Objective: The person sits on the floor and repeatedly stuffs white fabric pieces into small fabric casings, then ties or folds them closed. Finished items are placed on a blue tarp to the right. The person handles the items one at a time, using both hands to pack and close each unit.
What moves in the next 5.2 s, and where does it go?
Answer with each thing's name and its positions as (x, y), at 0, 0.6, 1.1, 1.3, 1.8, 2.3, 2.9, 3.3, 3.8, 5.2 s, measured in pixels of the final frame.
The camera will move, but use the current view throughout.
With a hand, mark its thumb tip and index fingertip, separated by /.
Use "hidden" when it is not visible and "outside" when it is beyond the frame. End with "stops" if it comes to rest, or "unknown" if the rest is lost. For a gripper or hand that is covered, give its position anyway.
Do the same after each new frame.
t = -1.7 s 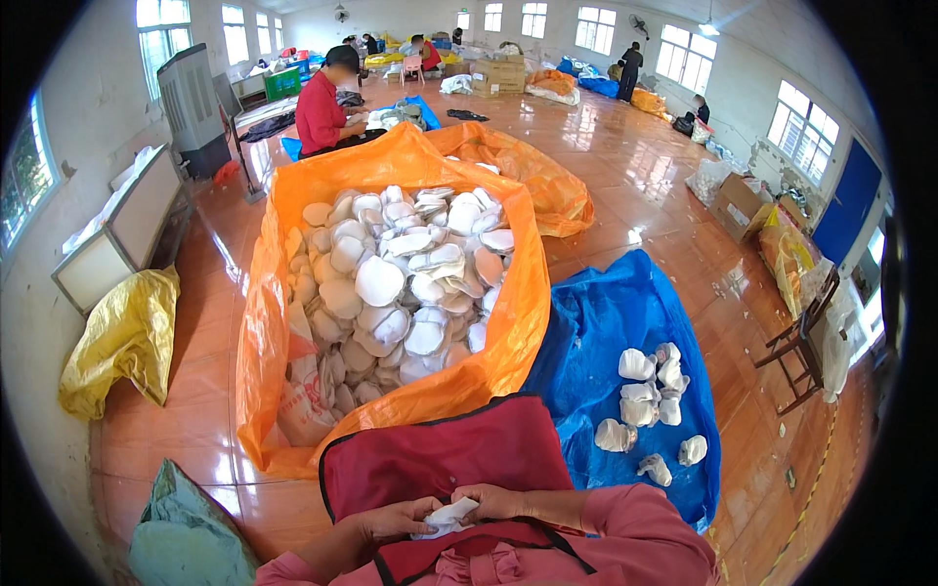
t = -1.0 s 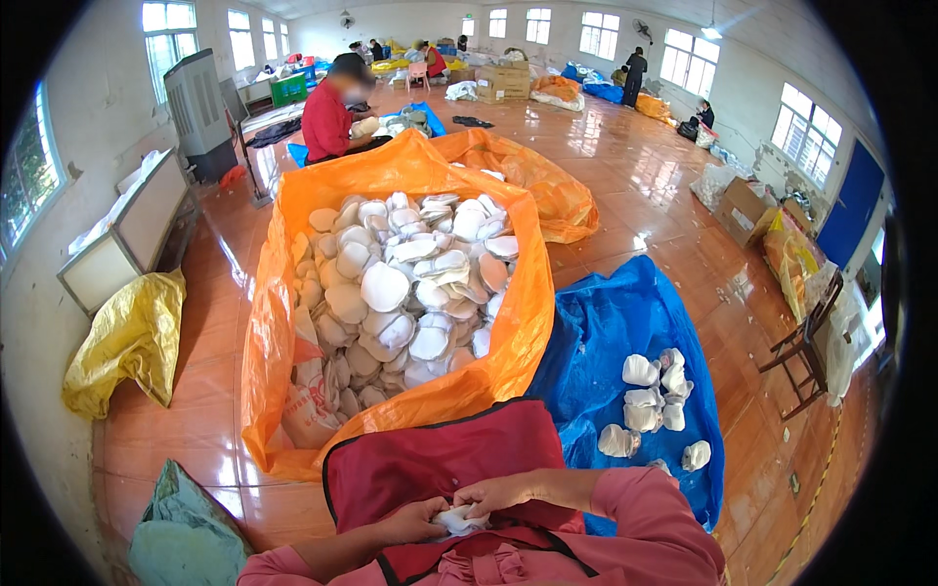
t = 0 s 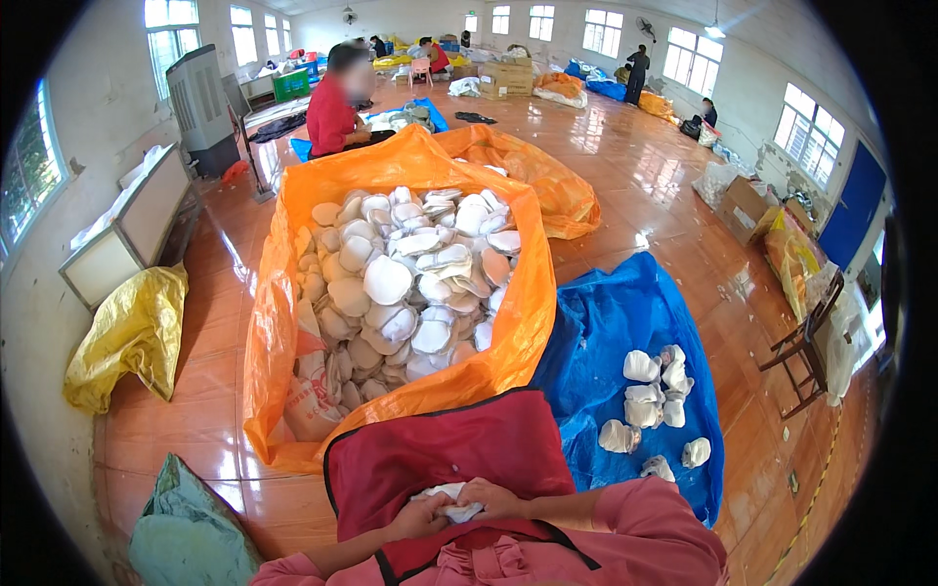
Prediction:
white fabric pad bundle: (454, 502) (376, 445) (389, 444) (385, 446) (388, 447) (421, 506) (414, 520) (415, 524) (428, 526) (440, 518)
left hand: (447, 520)/(451, 505) (383, 472)/(386, 458) (384, 484)/(402, 474) (382, 480)/(398, 475) (385, 464)/(389, 447) (406, 512)/(402, 488) (398, 523)/(398, 504) (402, 514)/(402, 510) (410, 530)/(405, 508) (416, 531)/(423, 508)
right hand: (468, 519)/(459, 506) (398, 465)/(392, 459) (425, 470)/(410, 467) (420, 470)/(405, 467) (410, 458)/(397, 444) (433, 510)/(427, 489) (416, 513)/(419, 504) (420, 516)/(417, 510) (442, 523)/(429, 511) (439, 502)/(430, 506)

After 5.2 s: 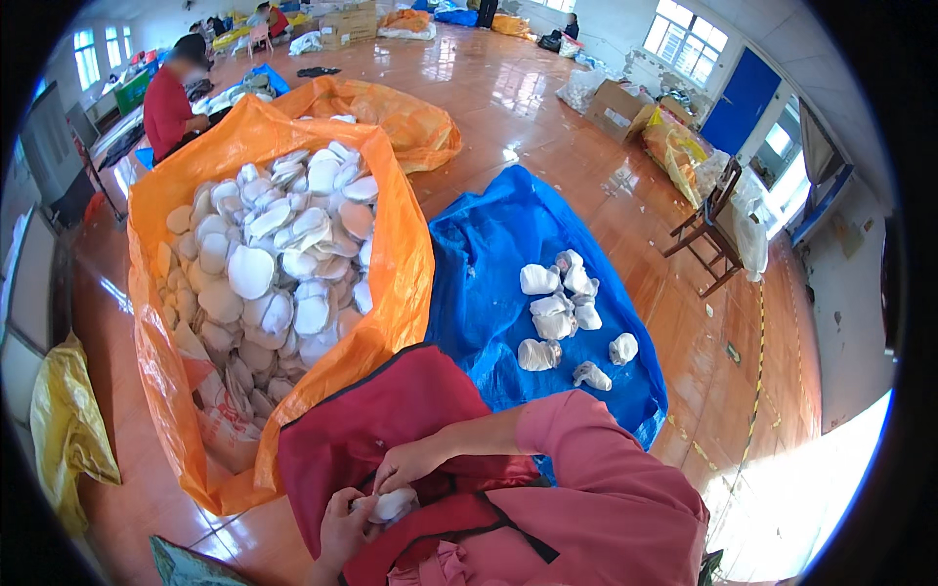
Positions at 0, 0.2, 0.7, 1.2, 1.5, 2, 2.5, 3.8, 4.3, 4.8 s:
white fabric pad bundle: (393, 505) (398, 502) (393, 498) (385, 487) (376, 489) (379, 495) (384, 496) (374, 492) (387, 497) (392, 504)
left hand: (379, 526)/(372, 502) (383, 520)/(378, 497) (386, 519)/(369, 499) (372, 496)/(361, 494) (362, 497)/(350, 493) (365, 503)/(364, 499) (368, 507)/(366, 505) (369, 481)/(373, 469) (387, 490)/(386, 480) (390, 508)/(379, 496)
right hand: (383, 492)/(378, 497) (390, 497)/(383, 499) (409, 486)/(400, 487) (401, 483)/(384, 478) (394, 491)/(370, 480) (393, 498)/(370, 485) (390, 499)/(374, 487) (395, 487)/(373, 467) (394, 492)/(386, 481) (404, 504)/(384, 492)

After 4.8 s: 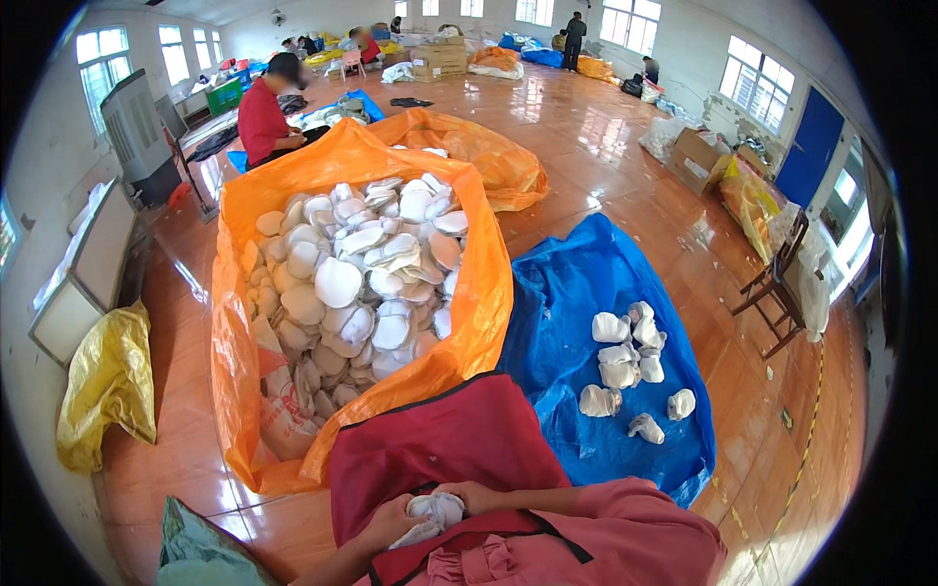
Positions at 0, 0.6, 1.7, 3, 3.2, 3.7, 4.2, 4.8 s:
white fabric pad bundle: (431, 516) (431, 518) (448, 517) (452, 516) (456, 517) (455, 522) (451, 520) (444, 515)
left hand: (429, 518)/(420, 506) (433, 521)/(419, 506) (450, 524)/(422, 511) (452, 521)/(430, 508) (453, 525)/(436, 509) (452, 530)/(439, 511) (446, 530)/(436, 509) (436, 525)/(429, 513)
right hand: (443, 518)/(427, 503) (449, 514)/(435, 501) (452, 513)/(451, 500) (454, 510)/(452, 499) (460, 505)/(456, 499) (465, 515)/(464, 503) (462, 507)/(464, 497) (466, 514)/(454, 499)

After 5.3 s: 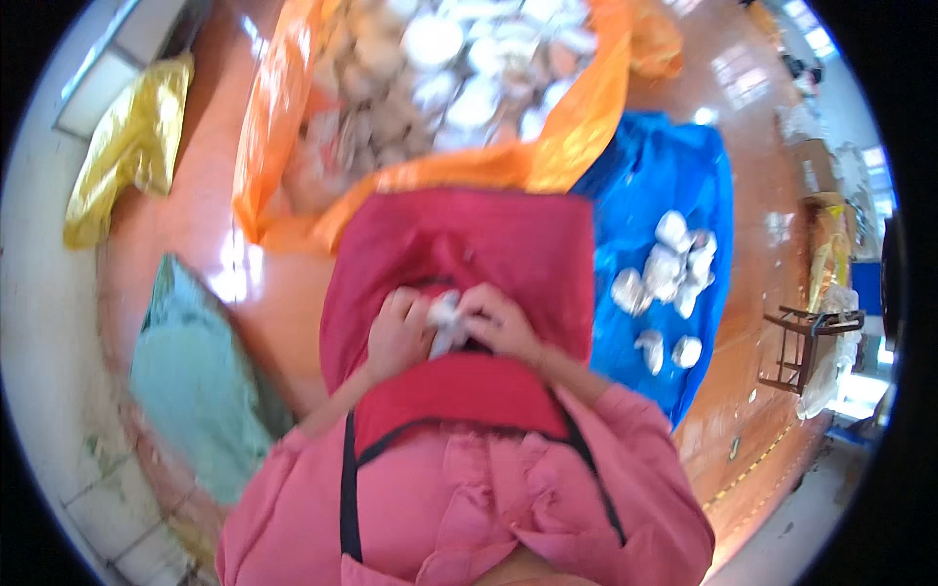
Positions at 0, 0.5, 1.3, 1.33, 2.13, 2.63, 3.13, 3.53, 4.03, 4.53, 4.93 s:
white fabric pad bundle: (447, 321) (433, 316) (437, 323) (438, 323) (446, 324) (441, 325) (441, 325) (451, 282) (445, 282) (452, 314) (457, 311)
left hand: (429, 324)/(425, 306) (419, 304)/(414, 293) (425, 316)/(432, 295) (427, 317)/(433, 297) (450, 324)/(451, 305) (444, 329)/(442, 307) (447, 343)/(468, 307) (435, 274)/(432, 256) (429, 276)/(436, 240) (442, 304)/(461, 258) (439, 324)/(472, 296)
right hand: (467, 321)/(462, 315) (454, 295)/(444, 295) (457, 313)/(438, 298) (458, 314)/(440, 299) (464, 326)/(450, 317) (468, 323)/(454, 310) (474, 309)/(461, 297) (493, 273)/(481, 256) (466, 273)/(464, 248) (454, 292)/(461, 274) (460, 303)/(465, 289)

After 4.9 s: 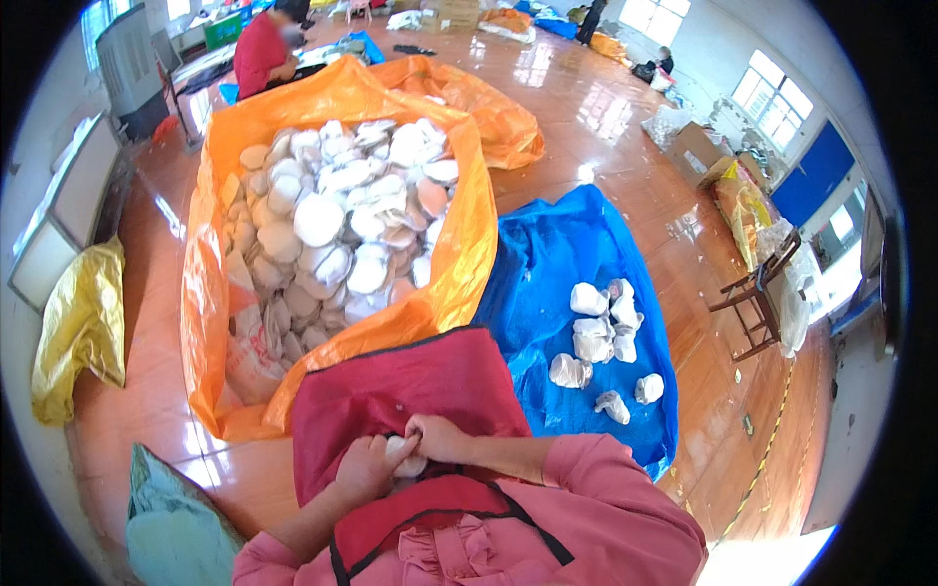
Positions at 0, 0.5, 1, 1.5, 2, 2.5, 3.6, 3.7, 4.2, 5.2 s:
white fabric pad bundle: (406, 456) (404, 467) (408, 473) (416, 467) (409, 457) (405, 463) (408, 468) (410, 470) (375, 467) (360, 473)
left hand: (395, 470)/(412, 440) (393, 474)/(389, 452) (402, 479)/(397, 469) (395, 470)/(402, 457) (395, 452)/(390, 435) (395, 459)/(397, 435) (414, 480)/(405, 464) (414, 480)/(405, 462) (406, 479)/(403, 466) (333, 466)/(335, 455)
right hand: (407, 448)/(407, 435) (399, 458)/(408, 448) (406, 461)/(417, 458) (410, 463)/(420, 451) (397, 422)/(406, 429) (392, 417)/(405, 421) (396, 440)/(402, 452) (395, 441)/(400, 453) (389, 455)/(386, 462) (381, 475)/(370, 452)

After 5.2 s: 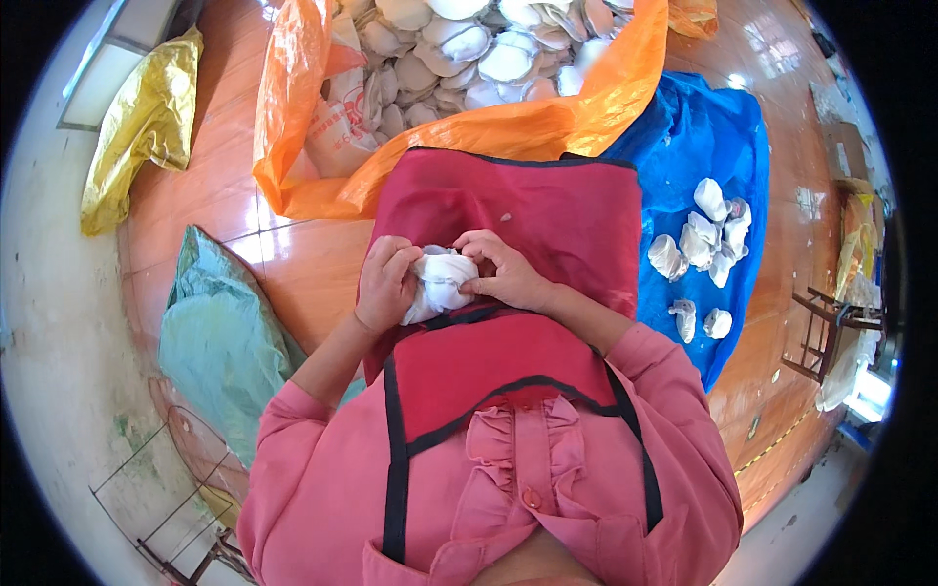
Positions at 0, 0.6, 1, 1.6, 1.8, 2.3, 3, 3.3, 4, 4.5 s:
white fabric pad bundle: (441, 281) (431, 287) (424, 291) (428, 302) (431, 303) (433, 305) (434, 306) (435, 302) (434, 298) (445, 291)
left hand: (412, 266)/(419, 253) (413, 297)/(408, 286) (414, 304)/(408, 299) (399, 307)/(395, 304) (400, 309)/(398, 307) (409, 306)/(399, 301) (418, 314)/(411, 306) (422, 334)/(417, 310) (417, 319)/(424, 293) (428, 313)/(442, 289)
right hand: (464, 291)/(460, 260) (438, 290)/(441, 268) (423, 294)/(431, 271) (437, 295)/(418, 278) (437, 300)/(426, 285) (435, 306)/(420, 282) (438, 309)/(434, 294) (447, 309)/(438, 297) (451, 295)/(442, 288) (451, 280)/(444, 277)

